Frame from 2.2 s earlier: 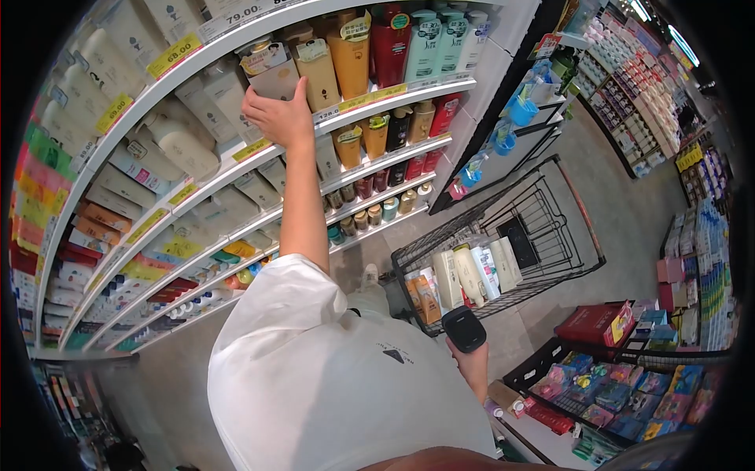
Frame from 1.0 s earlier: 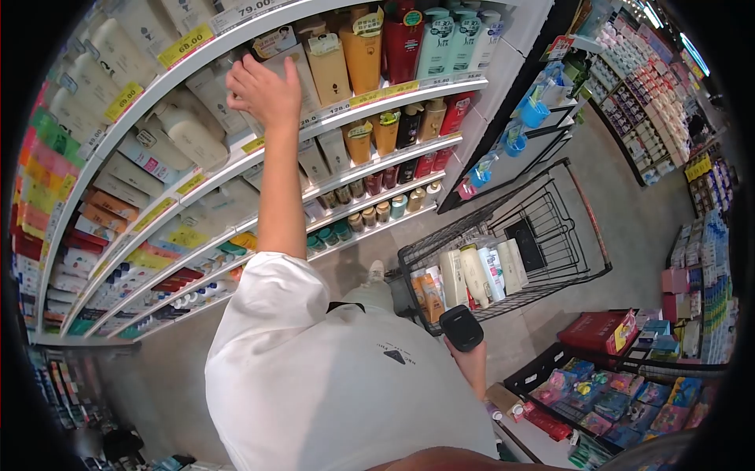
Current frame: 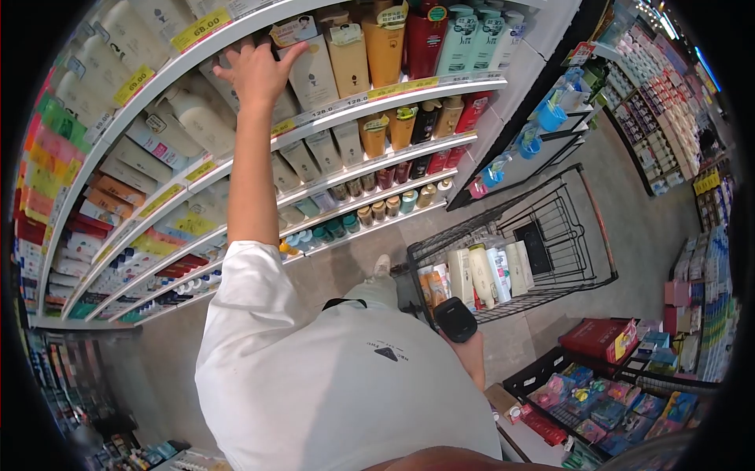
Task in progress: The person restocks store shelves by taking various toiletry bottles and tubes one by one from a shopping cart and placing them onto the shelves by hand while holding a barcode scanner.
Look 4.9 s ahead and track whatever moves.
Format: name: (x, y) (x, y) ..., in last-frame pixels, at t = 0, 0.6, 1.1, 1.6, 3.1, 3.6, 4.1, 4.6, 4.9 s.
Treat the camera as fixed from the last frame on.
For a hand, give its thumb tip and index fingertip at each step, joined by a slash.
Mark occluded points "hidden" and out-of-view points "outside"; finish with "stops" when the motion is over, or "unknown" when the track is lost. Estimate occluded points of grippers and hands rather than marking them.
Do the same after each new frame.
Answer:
black barcode scanner: (454, 319) (453, 323) (448, 321) (447, 328) (431, 365) (330, 324) (355, 286) (403, 266) (401, 260)
square cream bottle in clear wrap: (269, 88) (261, 75) (265, 74) (263, 80) (269, 80) stops
square cream pump bottle with blue sticker: (460, 278) (460, 278) (460, 278) (460, 278) (428, 269) (242, 228) (199, 142) (223, 102) (232, 92)
left hand: (307, 49)/(270, 44) (292, 94)/(251, 90) (298, 93)/(260, 91) (299, 93)/(260, 89) (427, 236)/(449, 263) (215, 216)/(257, 210) (228, 159)/(185, 138) (251, 111)/(206, 107) (260, 105)/(213, 102)
right hand: (441, 331)/(447, 323) (439, 335)/(446, 325) (434, 334)/(441, 326) (441, 340)/(448, 332) (415, 376)/(429, 365) (311, 334)/(312, 329) (337, 297)/(340, 296) (386, 282)/(390, 279) (386, 274)/(389, 271)

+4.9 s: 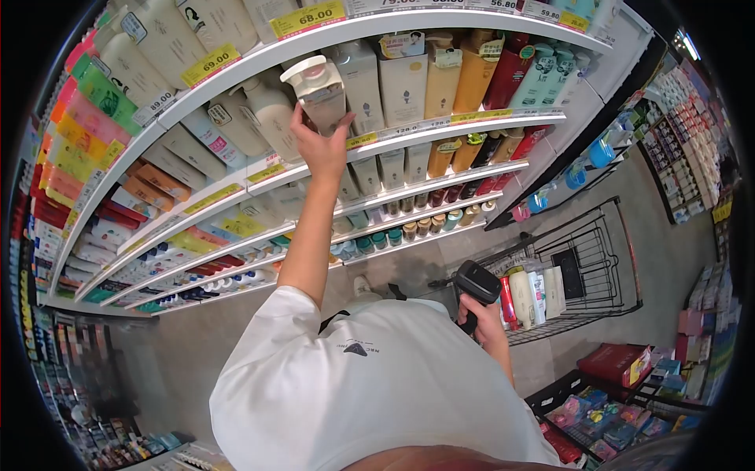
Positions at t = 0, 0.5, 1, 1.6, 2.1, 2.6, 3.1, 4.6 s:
black barcode scanner: (477, 284) (471, 282) (465, 278) (464, 279) (465, 281) (454, 276) (451, 278) (441, 286)
square cream pump bottle with blue sticker: (320, 94) (314, 94) (313, 96) (310, 97) (308, 97) stops
left hand: (355, 115)/(300, 102) (345, 106)/(293, 101) (341, 110)/(301, 97) (342, 121)/(310, 106) (339, 122)/(302, 108) (297, 134)/(249, 128) (301, 130)/(249, 127) (381, 88)/(368, 50)
right hand: (462, 297)/(464, 294) (457, 297)/(458, 292) (451, 294)/(453, 289) (451, 296)/(453, 291) (451, 297)/(454, 293) (442, 294)/(444, 287) (439, 295)/(442, 290) (429, 303)/(432, 297)

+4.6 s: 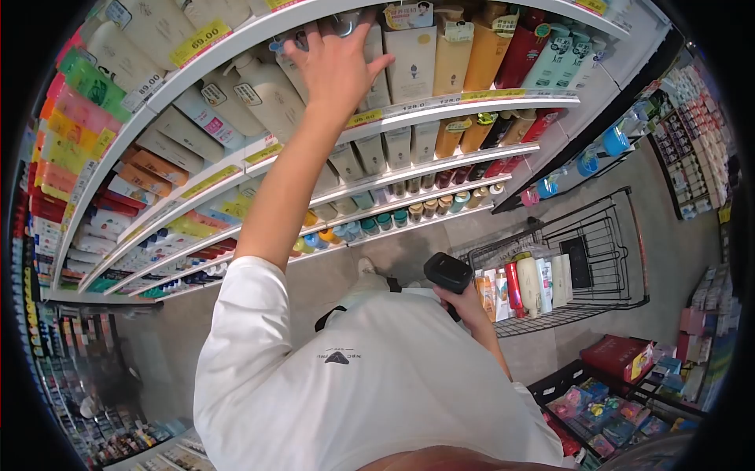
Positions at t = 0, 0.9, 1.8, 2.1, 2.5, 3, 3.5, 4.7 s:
black barcode scanner: (448, 272) (448, 277) (466, 372) (467, 374) (496, 354) (378, 307) (333, 303) (435, 274)
rounded cream pump bottle: (528, 284) (528, 284) (538, 296) (534, 298) (515, 283) (341, 227) (188, 173) (229, 115)
left hand: (386, 61)/(372, 21) (381, 62)/(355, 16) (522, 287)/(540, 285) (519, 289)/(541, 285) (517, 268)/(511, 285) (323, 206)/(371, 222) (212, 177)/(171, 166) (247, 120)/(213, 114)
right hand: (435, 291)/(439, 284) (435, 292)/(439, 290) (457, 370)/(454, 374) (460, 371)/(454, 375) (484, 359)/(493, 353) (359, 322)/(361, 321) (317, 315)/(321, 313) (418, 277)/(422, 278)

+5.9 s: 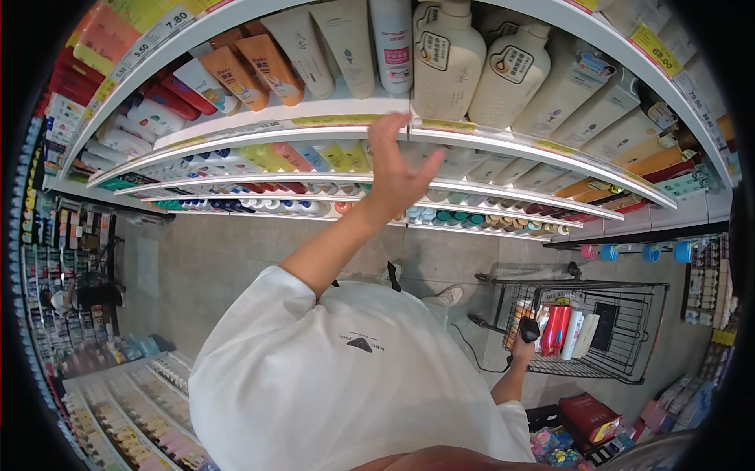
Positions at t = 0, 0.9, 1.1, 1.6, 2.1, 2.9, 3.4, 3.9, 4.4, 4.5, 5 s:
black barcode scanner: (528, 330) (441, 342) (422, 357) (374, 367) (350, 360) (334, 436) (289, 465) (296, 443) (309, 397) (309, 395) (306, 384)
pale blue cylindrical bottle with pink label: (572, 334) (572, 334) (572, 334) (572, 334) (572, 334) (436, 318) (469, 337) (415, 292) (377, 58) (394, 51) (430, 51)
black wire shopping cart: (580, 330) (580, 330) (524, 333) (466, 344) (452, 340) stops
left hand: (442, 157)/(405, 116) (397, 297)/(407, 292) (388, 305)/(404, 304) (372, 317)/(373, 308) (397, 335)/(409, 335) (418, 346)/(406, 361) (347, 421)/(351, 453) (278, 360)/(324, 350) (309, 125)/(288, 67) (339, 114)/(307, 58) (399, 94)/(359, 56)
right hand: (518, 333)/(522, 339) (430, 346)/(446, 347) (409, 355)/(432, 361) (365, 365)/(377, 370) (341, 353)/(349, 358) (321, 425)/(318, 425) (273, 457)/(291, 464) (271, 425)/(284, 424) (290, 387)/(299, 386) (289, 384)/(299, 383) (288, 372)/(298, 372)

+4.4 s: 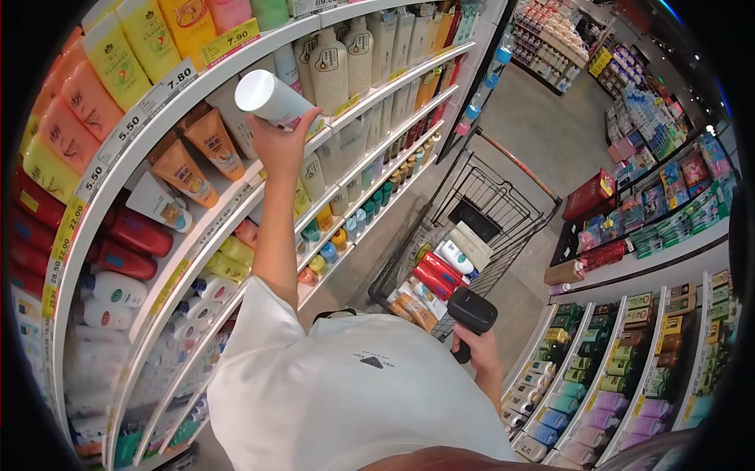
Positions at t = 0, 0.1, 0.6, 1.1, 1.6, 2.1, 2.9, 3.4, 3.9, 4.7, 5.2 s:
black barcode scanner: (471, 311) (469, 313) (457, 314) (454, 305) (450, 299) (449, 301) (439, 295) (437, 295) (434, 298) stops
pale blue cylindrical bottle with pink label: (277, 102) (282, 93) (296, 80) (305, 81) (303, 78) (302, 85) stops
left hand: (319, 109)/(266, 103) (322, 103)/(268, 97) (326, 92)/(279, 96) (326, 105)/(288, 94) (326, 102)/(288, 91) (272, 91)/(256, 81) (245, 66)/(236, 52) (243, 64)/(232, 50) (246, 66)/(233, 52) (229, 97)/(215, 83) (230, 89)/(218, 82)
right hand: (455, 327)/(457, 320) (451, 330)/(453, 322) (439, 327)/(442, 320) (436, 320)/(440, 311) (435, 313)/(437, 307) (435, 312)/(438, 308) (428, 309)/(431, 309) (428, 307)/(430, 307) (424, 310)/(426, 311) (423, 314)/(425, 315) (422, 317)/(423, 312)

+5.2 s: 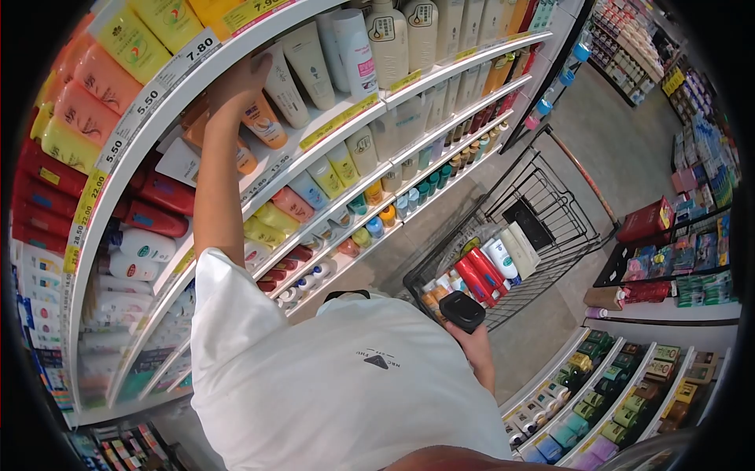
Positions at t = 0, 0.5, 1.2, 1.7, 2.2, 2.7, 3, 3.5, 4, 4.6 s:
black barcode scanner: (462, 311) (460, 312) (457, 316) (459, 312) (457, 314) (456, 314) (458, 315) (463, 316) (475, 352) (470, 376)
left hand: (269, 55)/(257, 47) (304, 30)/(290, 17) (304, 32)/(291, 24) (303, 31)/(288, 24) (301, 30)/(285, 23) (299, 32)/(287, 24) (300, 33)/(286, 24) (320, 64)/(299, 43) (478, 266)/(489, 258) (479, 272)/(490, 261)
right hand: (448, 324)/(452, 318) (446, 328)/(452, 314) (444, 330)/(447, 326) (447, 326)/(449, 323) (446, 327)/(450, 324) (446, 327)/(451, 316) (448, 327)/(452, 318) (451, 330)/(454, 327) (466, 356)/(468, 357) (462, 380)/(463, 383)

